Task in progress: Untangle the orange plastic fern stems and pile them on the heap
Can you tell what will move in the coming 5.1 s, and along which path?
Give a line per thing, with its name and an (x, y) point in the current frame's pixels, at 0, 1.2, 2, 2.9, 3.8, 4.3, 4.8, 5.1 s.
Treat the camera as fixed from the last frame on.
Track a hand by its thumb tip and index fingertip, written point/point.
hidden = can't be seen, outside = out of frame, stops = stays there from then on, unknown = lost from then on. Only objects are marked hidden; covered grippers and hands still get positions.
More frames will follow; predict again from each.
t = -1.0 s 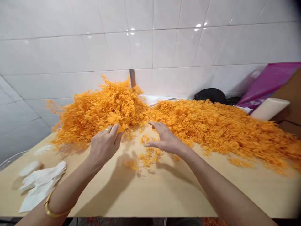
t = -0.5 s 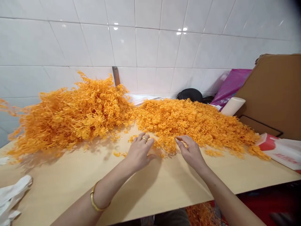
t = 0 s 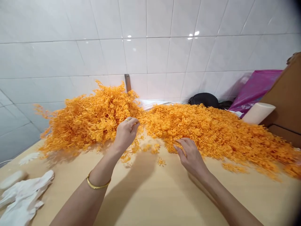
tangled orange plastic fern stem bunch: (133, 147) (151, 151) (135, 149) (147, 163) (147, 164) (149, 167) (148, 168) (148, 171)
left hand: (139, 124)/(140, 126) (145, 134)/(142, 134) (137, 131)/(139, 130) (148, 137)/(148, 139) (144, 133)/(143, 137) (148, 135)/(144, 139) (154, 142)/(154, 143) (154, 143)/(153, 146)
right hand: (175, 149)/(173, 143) (159, 128)/(159, 128) (151, 145)/(146, 142) (151, 138)/(147, 138) (150, 137)/(150, 142) (167, 126)/(168, 124) (150, 138)/(148, 138) (165, 126)/(164, 129)

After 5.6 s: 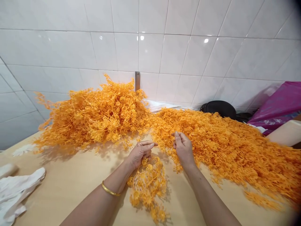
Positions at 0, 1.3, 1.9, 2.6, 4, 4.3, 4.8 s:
tangled orange plastic fern stem bunch: (149, 185) (157, 183) (157, 183) (160, 176) (166, 172) stops
left hand: (154, 145)/(157, 145) (155, 147)/(155, 150) (156, 150)/(149, 151) (153, 148)/(150, 144) (160, 149)/(157, 150) (161, 149)/(157, 154) (158, 149)/(157, 152)
right hand: (175, 133)/(172, 137) (168, 137)/(165, 137) (173, 135)/(172, 142) unknown

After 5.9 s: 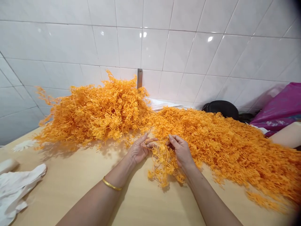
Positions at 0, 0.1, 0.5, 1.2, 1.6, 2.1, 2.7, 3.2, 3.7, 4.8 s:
tangled orange plastic fern stem bunch: (165, 162) (164, 161) (167, 160) (157, 167) (155, 172) (155, 168) (159, 166) (158, 170) (156, 171) (155, 174)
left hand: (148, 134)/(151, 136) (144, 132)/(149, 136) (132, 129)/(149, 132) (160, 148)/(159, 145) (161, 150)/(160, 150) (158, 143)/(154, 145) (160, 146)/(154, 146) (163, 151)/(160, 149) (164, 154)/(161, 157) (161, 152)/(160, 155)
right hand: (170, 136)/(169, 141) (171, 135)/(170, 138) (175, 134)/(176, 136) (160, 141)/(160, 142) (161, 140)/(162, 144) (170, 136)/(169, 134) (163, 141)/(163, 146) (159, 145)/(159, 146) (164, 140)/(167, 148) (211, 123)/(206, 129)

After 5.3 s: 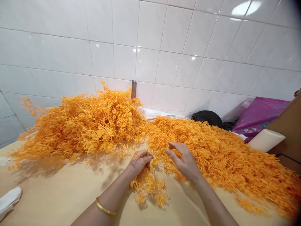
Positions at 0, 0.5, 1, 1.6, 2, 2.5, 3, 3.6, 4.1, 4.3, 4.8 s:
tangled orange plastic fern stem bunch: (149, 183) (150, 184) (151, 183) (150, 181) (152, 182) (153, 176) (158, 177) (158, 184) (159, 181) (160, 182) (156, 185)
left hand: (153, 157)/(151, 160) (153, 157)/(148, 161) (154, 156)/(149, 161) (151, 151)/(148, 156) (150, 148)/(149, 155) (151, 150)/(148, 149) (140, 142)/(127, 131) (158, 149)/(153, 156) (150, 139)/(150, 143) (150, 141)/(151, 142) (151, 145)/(151, 148)
right hand: (170, 150)/(169, 146) (211, 137)/(205, 140) (166, 155)/(169, 162) (190, 141)/(191, 135) (150, 160)/(154, 167) (169, 145)/(172, 146) (164, 151)/(162, 149) (160, 150)/(162, 158) (170, 149)/(167, 144) (163, 152)/(159, 146) (154, 157)/(152, 161)

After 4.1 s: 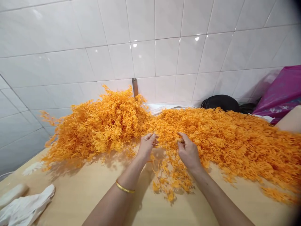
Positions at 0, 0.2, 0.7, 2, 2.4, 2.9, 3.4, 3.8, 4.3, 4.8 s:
tangled orange plastic fern stem bunch: (169, 174) (170, 174) (167, 178) (171, 161) (175, 162) (172, 160) (173, 163) (177, 167) (156, 173) (160, 162)
left hand: (155, 134)/(156, 138) (155, 136)/(157, 137) (158, 139)/(157, 143) (151, 130)/(152, 132) (170, 160)/(167, 156) (167, 150)/(171, 151) (167, 153)/(165, 155) (170, 158)/(169, 161) (153, 148)/(157, 148) (156, 147)/(157, 148)
right hand: (177, 141)/(174, 137) (170, 145)/(165, 139) (161, 151)/(159, 155) (170, 141)/(173, 145) (175, 139)/(176, 142) (173, 140)/(175, 140) (169, 142)/(172, 140) (173, 140)/(173, 145) (191, 133)/(188, 135) (160, 149)/(162, 148)

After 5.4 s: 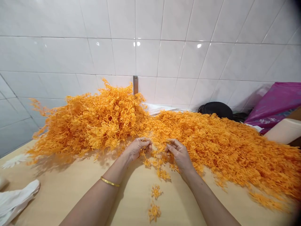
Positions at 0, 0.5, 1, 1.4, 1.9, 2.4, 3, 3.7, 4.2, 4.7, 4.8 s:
tangled orange plastic fern stem bunch: (157, 159) (155, 161) (160, 163) (159, 163) (162, 159) (153, 156) (150, 153) (157, 154) (159, 158) (160, 163) (160, 162)
left hand: (152, 143)/(152, 144) (154, 141)/(152, 143) (157, 146)/(154, 150) (158, 151)/(157, 151) (160, 145)/(152, 150) (147, 137)/(144, 141) (145, 137)/(144, 139) (154, 141)/(151, 150) (155, 144)/(152, 152) (148, 136)/(152, 140) (147, 138)/(150, 135)
right hand: (167, 144)/(166, 145) (163, 148)/(165, 145) (166, 145)/(167, 148) (162, 148)/(163, 148) (174, 141)/(172, 145) (168, 169)/(160, 162) (166, 145)/(162, 146) (162, 144)/(165, 145) (159, 146)/(162, 147) (162, 143)/(162, 143) (163, 144)/(161, 144)

